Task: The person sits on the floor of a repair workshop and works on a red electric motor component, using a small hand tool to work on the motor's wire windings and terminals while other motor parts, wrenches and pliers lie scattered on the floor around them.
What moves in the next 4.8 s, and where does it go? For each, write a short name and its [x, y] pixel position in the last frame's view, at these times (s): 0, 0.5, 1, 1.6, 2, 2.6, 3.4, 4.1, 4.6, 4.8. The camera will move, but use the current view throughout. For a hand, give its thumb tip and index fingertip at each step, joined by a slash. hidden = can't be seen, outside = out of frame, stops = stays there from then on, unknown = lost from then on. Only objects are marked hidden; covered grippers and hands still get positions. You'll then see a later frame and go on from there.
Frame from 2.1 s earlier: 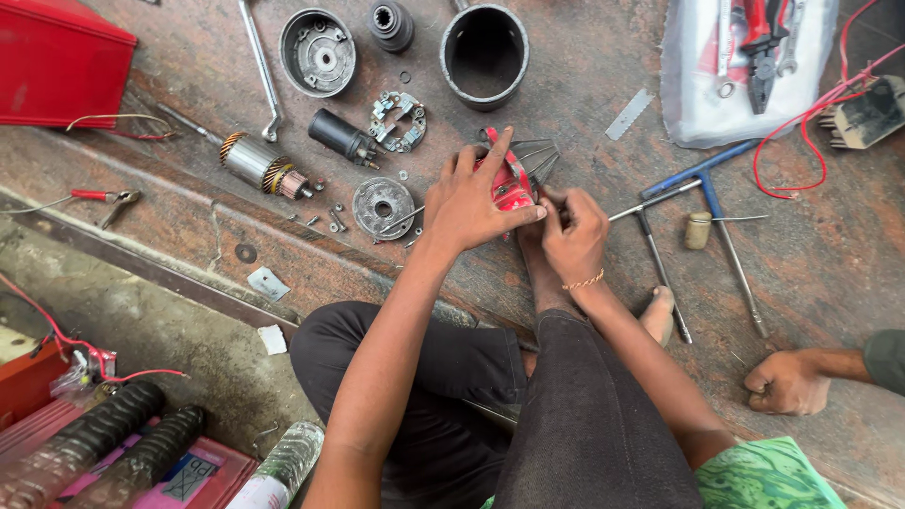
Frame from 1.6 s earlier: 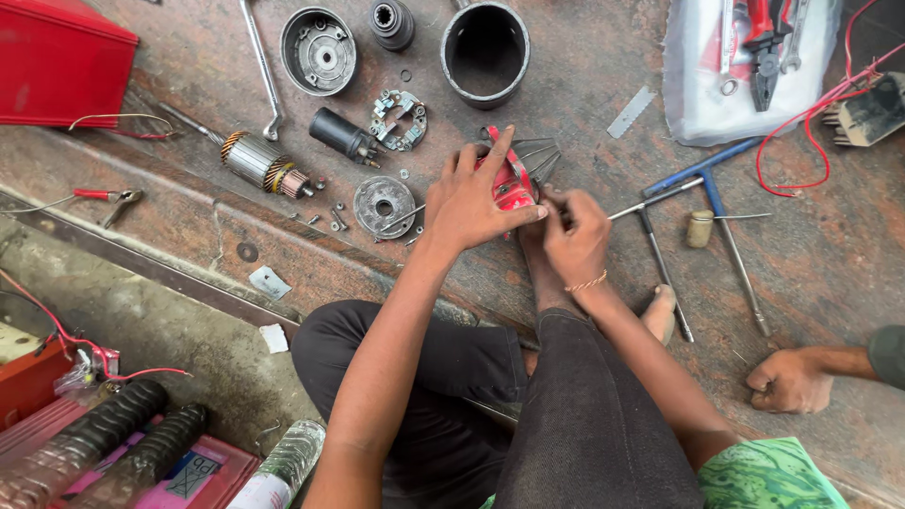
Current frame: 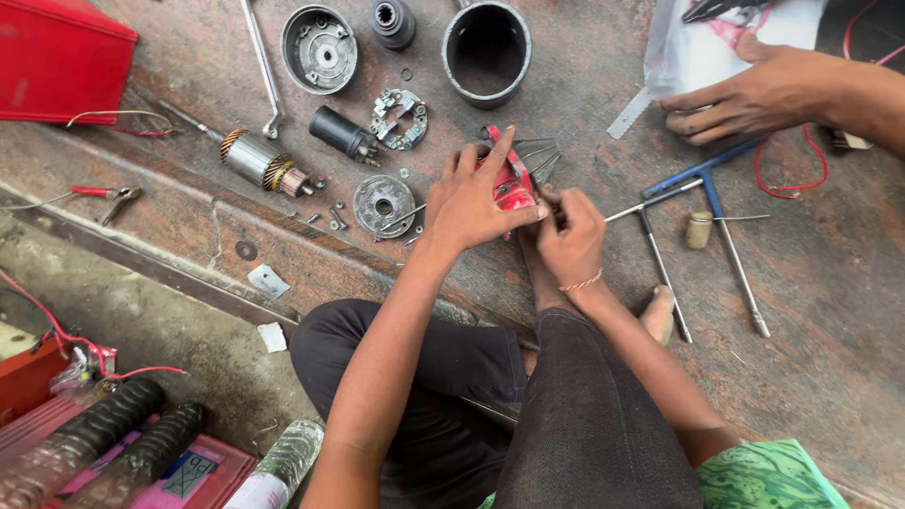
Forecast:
small thin scraping tool: [544, 199] [545, 199] [543, 195] [544, 184] [558, 178] [564, 186] [551, 183] [555, 182] [558, 185] [567, 168]
right hand: [550, 194]/[551, 187] [550, 196]/[556, 192] [547, 197]/[550, 191] [557, 190]/[558, 183] [560, 185]/[563, 176] [569, 191]/[572, 185] [555, 192]/[563, 188] [560, 191]/[567, 186] [567, 190]/[572, 183] [570, 186]/[574, 179]

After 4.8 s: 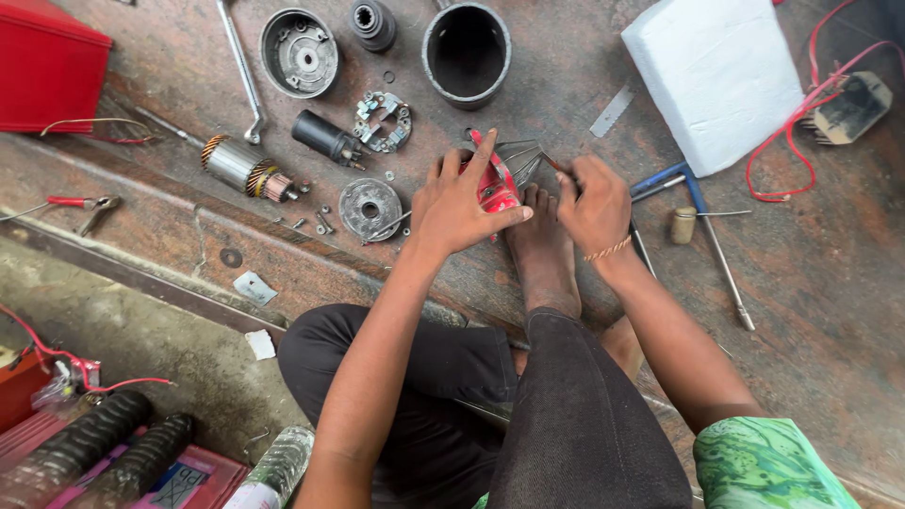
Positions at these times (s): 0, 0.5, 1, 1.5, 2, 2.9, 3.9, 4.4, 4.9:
small thin scraping tool: [556, 165] [551, 177] [539, 202] [547, 177] [539, 206] [533, 205] [541, 187] [532, 203] [531, 196]
right hand: [559, 184]/[563, 177] [558, 187]/[563, 182] [545, 198]/[550, 192] [554, 196]/[553, 188] [545, 201]/[545, 193] [541, 206]/[543, 200] [542, 203]/[546, 199] [535, 208]/[536, 201] [534, 204]/[538, 200]

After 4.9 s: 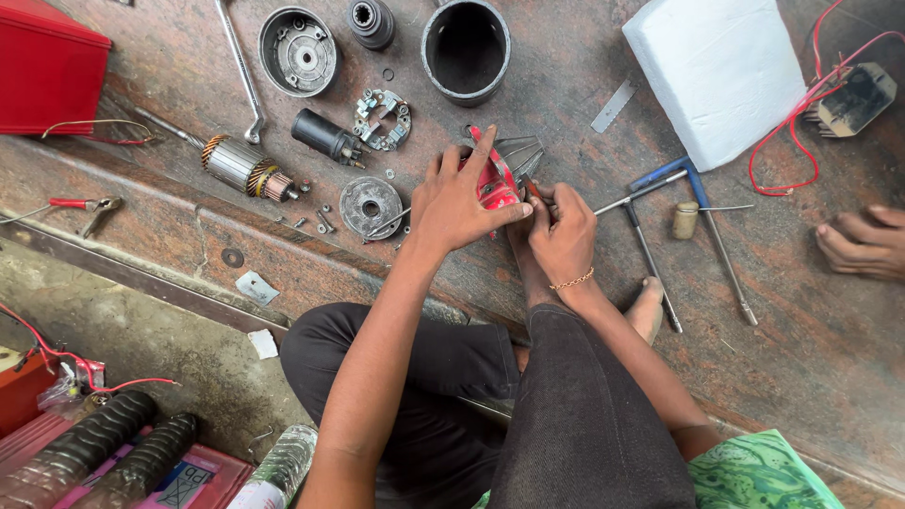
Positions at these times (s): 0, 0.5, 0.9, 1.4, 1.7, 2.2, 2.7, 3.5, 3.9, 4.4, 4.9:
small thin scraping tool: [534, 191] [532, 193] [533, 195] [536, 187] [533, 183] [531, 191] [559, 160] [552, 154] [544, 149] stops
left hand: [529, 219]/[487, 129] [530, 216]/[486, 126] [528, 217]/[487, 127] [529, 217]/[489, 126] [527, 215]/[487, 125] [525, 216]/[489, 124] [525, 217]/[487, 125] [524, 209]/[485, 133] [526, 220]/[480, 120] [527, 216]/[463, 121] [526, 220]/[473, 122]
right hand: [537, 199]/[541, 195] [537, 201]/[540, 194] [536, 201]/[537, 193] [538, 196]/[541, 191] [533, 196]/[538, 191] [538, 196]/[539, 185] [567, 164]/[568, 155] [554, 160]/[557, 150] [547, 158]/[551, 151] [549, 154]/[553, 150] [547, 149]/[549, 143]

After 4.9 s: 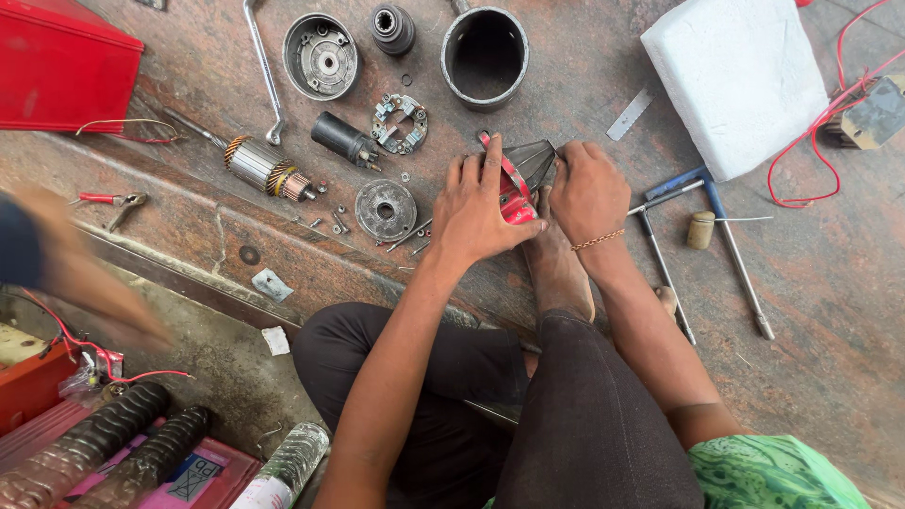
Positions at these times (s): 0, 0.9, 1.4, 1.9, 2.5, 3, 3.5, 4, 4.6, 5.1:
small thin scraping tool: [557, 154] [562, 158] [545, 182] [565, 163] [558, 154] [560, 160] [540, 174] [550, 159] [567, 147] [563, 163]
right hand: [563, 160]/[565, 155] [568, 168]/[568, 161] [552, 188]/[552, 179] [566, 176]/[567, 169] [563, 162]/[566, 158] [563, 171]/[565, 164] [548, 181]/[552, 174] [555, 166]/[561, 162] [573, 153]/[576, 148] [568, 173]/[570, 164]

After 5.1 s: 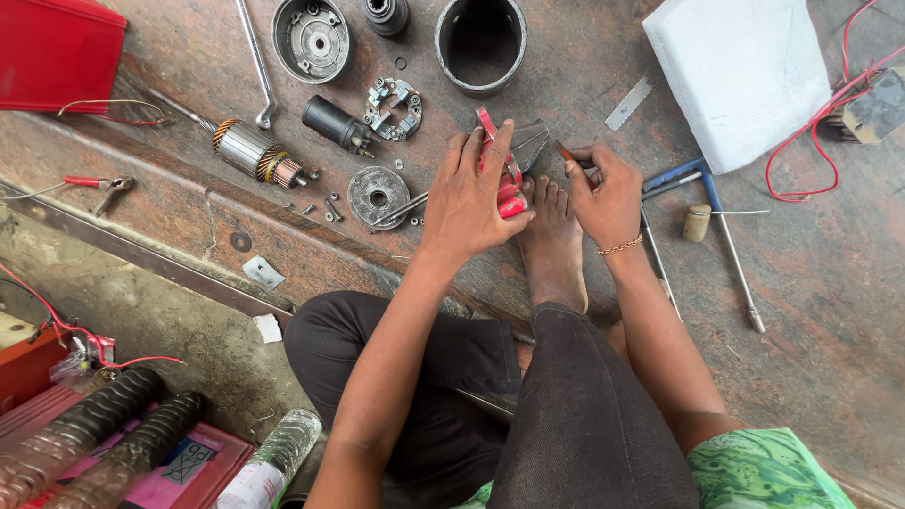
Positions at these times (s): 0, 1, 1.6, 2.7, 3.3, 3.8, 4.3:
small thin scraping tool: [567, 156] [554, 179] [563, 166] [532, 186] [554, 163] [550, 159] [542, 161]
left hand: [528, 218]/[505, 117] [514, 170]/[479, 111] [514, 169]/[481, 113] [510, 169]/[479, 116] [504, 162]/[470, 113] [499, 151]/[465, 106] [497, 149]/[466, 104]
right hand: [571, 165]/[574, 157] [551, 185]/[553, 181] [555, 180]/[559, 178] [539, 187]/[543, 186] [556, 162]/[566, 162] [544, 166]/[547, 162] [537, 175]/[542, 171]

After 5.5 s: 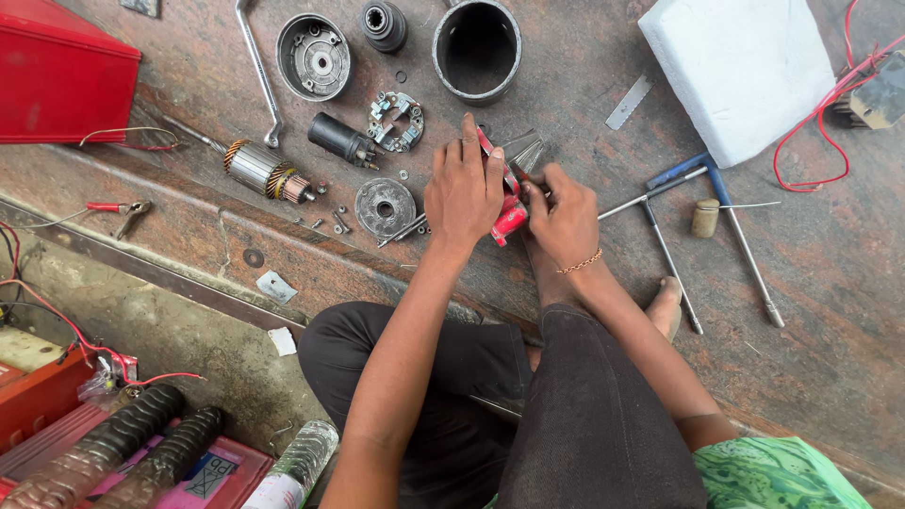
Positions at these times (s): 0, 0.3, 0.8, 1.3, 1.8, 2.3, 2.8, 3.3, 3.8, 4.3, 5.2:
small thin scraping tool: [522, 177] [529, 173] [556, 157] [529, 174] [528, 173] [531, 172] [533, 168] [538, 165] [531, 172] [536, 166] [537, 175]
right hand: [533, 180]/[543, 180] [542, 180]/[543, 173] [559, 163]/[567, 155] [531, 180]/[536, 184] [530, 181]/[535, 184] [529, 181]/[532, 184] [530, 178]/[533, 183] [533, 177]/[537, 179] [533, 182]/[536, 182] [533, 174]/[538, 174] [535, 179]/[544, 177]

